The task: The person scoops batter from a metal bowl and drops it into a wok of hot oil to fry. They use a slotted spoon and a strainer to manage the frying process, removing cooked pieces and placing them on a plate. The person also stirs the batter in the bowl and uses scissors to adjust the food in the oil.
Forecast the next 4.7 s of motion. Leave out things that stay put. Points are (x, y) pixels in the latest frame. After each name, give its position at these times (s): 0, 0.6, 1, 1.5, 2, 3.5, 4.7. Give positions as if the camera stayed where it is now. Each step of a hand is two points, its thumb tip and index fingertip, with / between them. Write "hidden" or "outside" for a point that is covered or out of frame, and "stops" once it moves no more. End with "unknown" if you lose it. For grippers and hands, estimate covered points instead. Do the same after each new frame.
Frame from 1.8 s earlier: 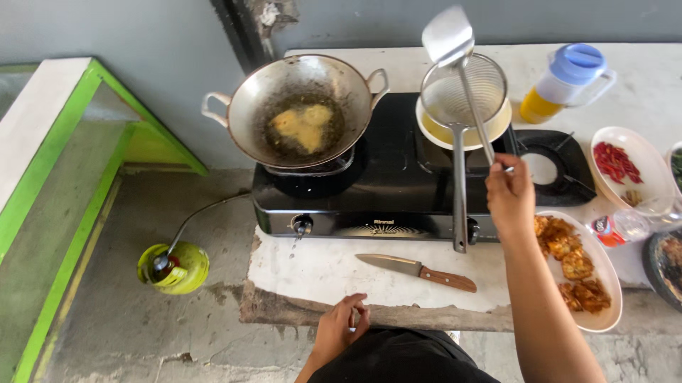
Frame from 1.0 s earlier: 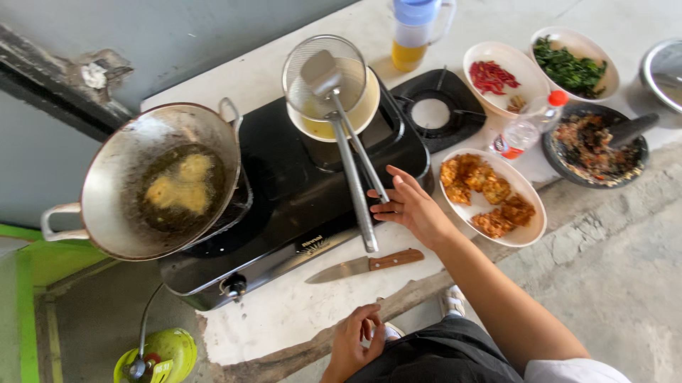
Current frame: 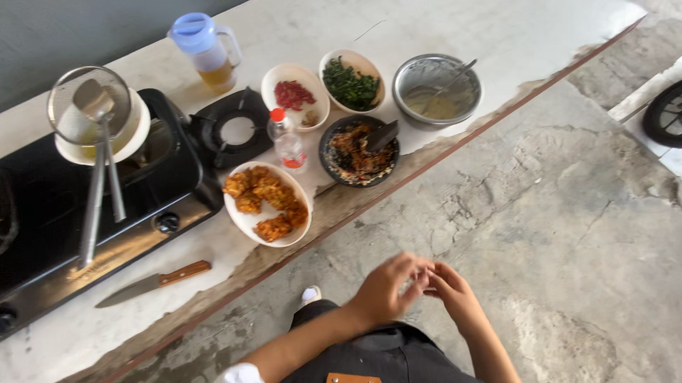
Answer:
metal batter bowl: (437, 90) (427, 100) (467, 142) (439, 230) (315, 251) (172, 347) (244, 324)
metal spoon: (453, 80) (451, 90) (491, 133) (440, 261) (305, 273) (195, 364) outside
left hand: (421, 282)/(426, 271) (398, 113)/(404, 125) (407, 142)/(433, 153) (357, 244)/(387, 247) (245, 322)/(277, 301) outside outside/(189, 375)
right hand: (430, 272)/(420, 263) (481, 332)/(471, 322) (524, 337)/(520, 321) (484, 280)/(505, 275) (338, 286)/(339, 277) (224, 369)/(216, 361) outside/(256, 382)

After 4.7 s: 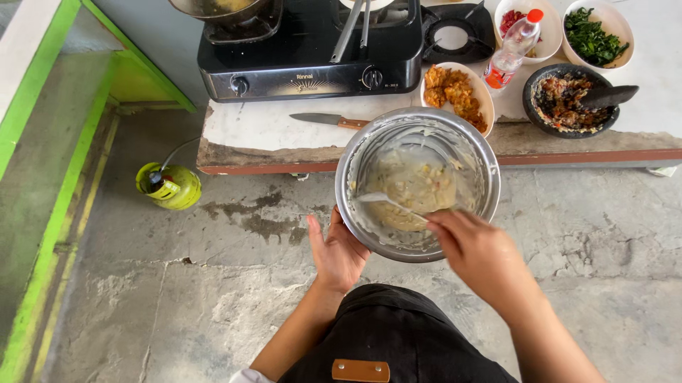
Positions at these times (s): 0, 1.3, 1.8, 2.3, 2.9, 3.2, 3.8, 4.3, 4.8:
metal batter bowl: (418, 184) (397, 181) (395, 183) (383, 189) (388, 187) (384, 192) (386, 196) (397, 208) (413, 214)
metal spoon: (396, 205) (397, 231) (386, 251) (395, 238) (420, 171) (375, 220) (378, 207) (376, 196) (391, 197)
left hand: (307, 217)/(355, 198) (298, 235)/(336, 211) (296, 238)/(336, 227) (287, 238)/(329, 225) (300, 240)/(336, 228) (284, 238)/(324, 230) (271, 230)/(316, 211) (280, 227)/(327, 211) (294, 226)/(338, 217)
right hand: (437, 227)/(433, 218) (431, 265)/(421, 244) (434, 277)/(418, 255) (444, 256)/(427, 242) (444, 204)/(438, 188) (418, 236)/(399, 219) (426, 226)/(406, 209) (431, 225)/(410, 207) (435, 219)/(425, 206)

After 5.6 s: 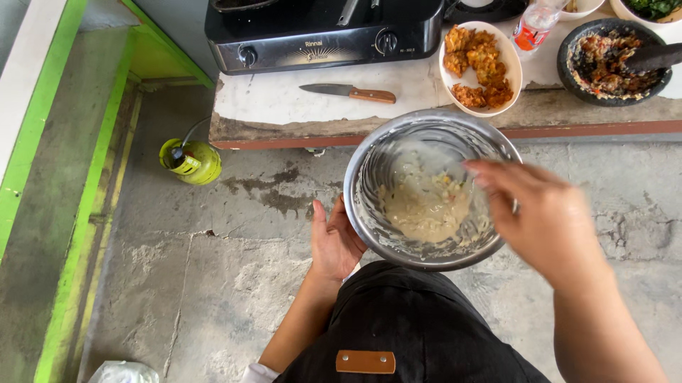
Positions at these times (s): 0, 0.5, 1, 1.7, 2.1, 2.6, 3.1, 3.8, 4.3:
metal batter bowl: (432, 190) (435, 189) (434, 186) (419, 171) (409, 170) (386, 150) (359, 148) (281, 103) (234, 81)
metal spoon: (445, 160) (409, 174) (409, 198) (457, 146) (402, 142) (420, 142) (393, 129) (317, 88) (254, 85)
left hand: (313, 202)/(358, 189) (313, 202)/(361, 188) (310, 204)/(359, 186) (325, 220)/(361, 211) (317, 212)/(358, 199) (308, 214)/(343, 194) (307, 215)/(335, 197) (240, 163)/(267, 151) (193, 147)/(221, 134)
right hand: (489, 184)/(472, 168) (475, 198)/(455, 182) (465, 215)/(445, 197) (489, 182)/(481, 158) (456, 171)/(433, 151) (472, 164)/(451, 151) (439, 149)/(419, 136) (346, 97)/(332, 87) (291, 91)/(279, 82)

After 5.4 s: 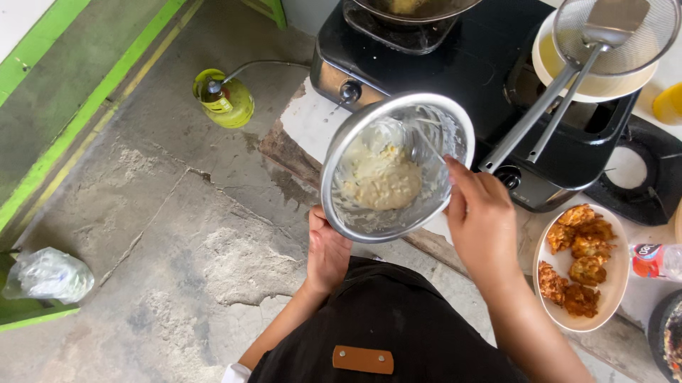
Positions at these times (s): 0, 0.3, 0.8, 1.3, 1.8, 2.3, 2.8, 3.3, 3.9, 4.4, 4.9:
metal batter bowl: (397, 167) (396, 166) (402, 171) (392, 170) (384, 173) (372, 165) (381, 173) (369, 159) (376, 172) (373, 164) (378, 163)
metal spoon: (429, 144) (381, 194) (396, 186) (429, 180) (423, 180) (410, 182) (414, 150) (403, 179) (392, 153) (401, 151) (421, 147)
left hand: (312, 233)/(334, 214) (307, 229)/(335, 212) (304, 230)/(335, 213) (304, 236)/(332, 213) (305, 245)/(328, 216) (294, 246)/(316, 218) (300, 250)/(326, 225) (276, 238)/(306, 212) (298, 248)/(322, 219) (294, 243)/(316, 214) (303, 237)/(324, 215)
right hand: (456, 185)/(449, 160) (429, 222)/(416, 201) (442, 215)/(428, 200) (471, 205)/(456, 190) (465, 208)/(454, 197) (453, 216)/(444, 196) (446, 191)/(432, 170) (444, 221)/(437, 201) (429, 194)/(413, 172) (442, 200)/(430, 179) (448, 194)/(436, 172)

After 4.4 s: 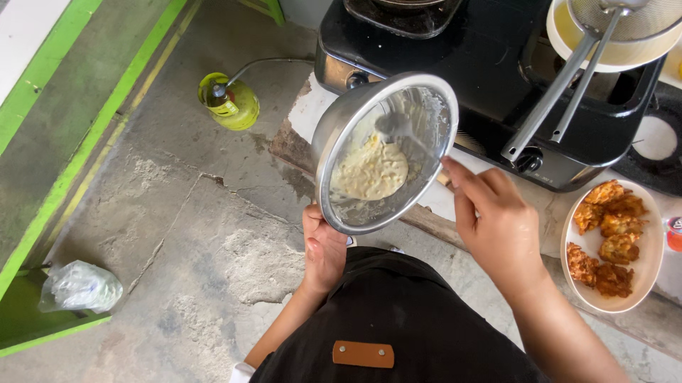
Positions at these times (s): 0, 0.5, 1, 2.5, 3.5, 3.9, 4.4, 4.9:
metal batter bowl: (386, 154) (390, 153) (387, 153) (406, 174) (411, 166) (409, 161) (417, 170) (421, 170)
metal spoon: (413, 138) (435, 132) (428, 149) (417, 164) (444, 145) (431, 156) (439, 153) (458, 141)
left hand: (311, 241)/(331, 211) (319, 235)/(339, 210) (312, 233)/(332, 206) (285, 220)/(322, 184) (307, 228)/(340, 210) (303, 223)/(338, 206) (311, 222)/(347, 209) (312, 221)/(347, 206)
right hand: (461, 186)/(447, 165) (466, 179)/(453, 157) (462, 189)/(453, 168) (449, 200)/(436, 179) (471, 178)/(465, 162) (473, 189)/(458, 170) (472, 178)/(455, 167) (490, 176)/(476, 161)

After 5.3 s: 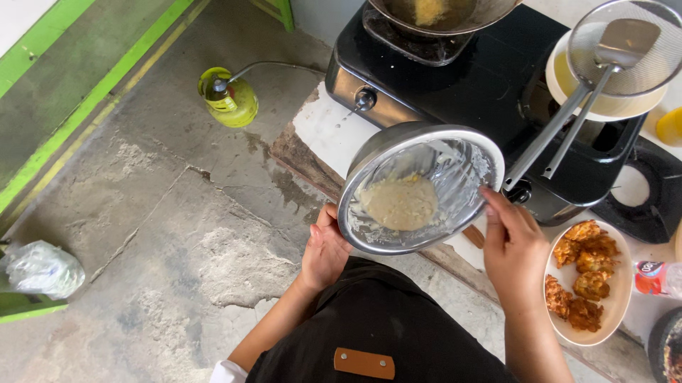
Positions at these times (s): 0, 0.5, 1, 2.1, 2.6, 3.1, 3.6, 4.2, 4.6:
metal batter bowl: (421, 188) (414, 188) (388, 181) (358, 184) (360, 177) (369, 180) (346, 172) (322, 152) (328, 163)
metal spoon: (465, 176) (428, 208) (406, 210) (378, 223) (384, 213) (383, 219) (391, 207) (363, 172) (365, 183)
left hand: (310, 226)/(345, 217) (306, 224)/(342, 216) (291, 228)/(327, 216) (290, 232)/(324, 218) (290, 235)/(321, 220) (294, 230)/(321, 219) (277, 201)/(306, 196) (265, 186)/(286, 174) (259, 164)/(247, 156)
right hand: (487, 212)/(479, 194) (464, 225)/(456, 214) (437, 247)/(429, 227) (403, 251)/(397, 238) (417, 229)/(399, 240) (412, 244)/(408, 233) (419, 246)/(423, 212) (491, 216)/(482, 213) (561, 179)/(582, 170)

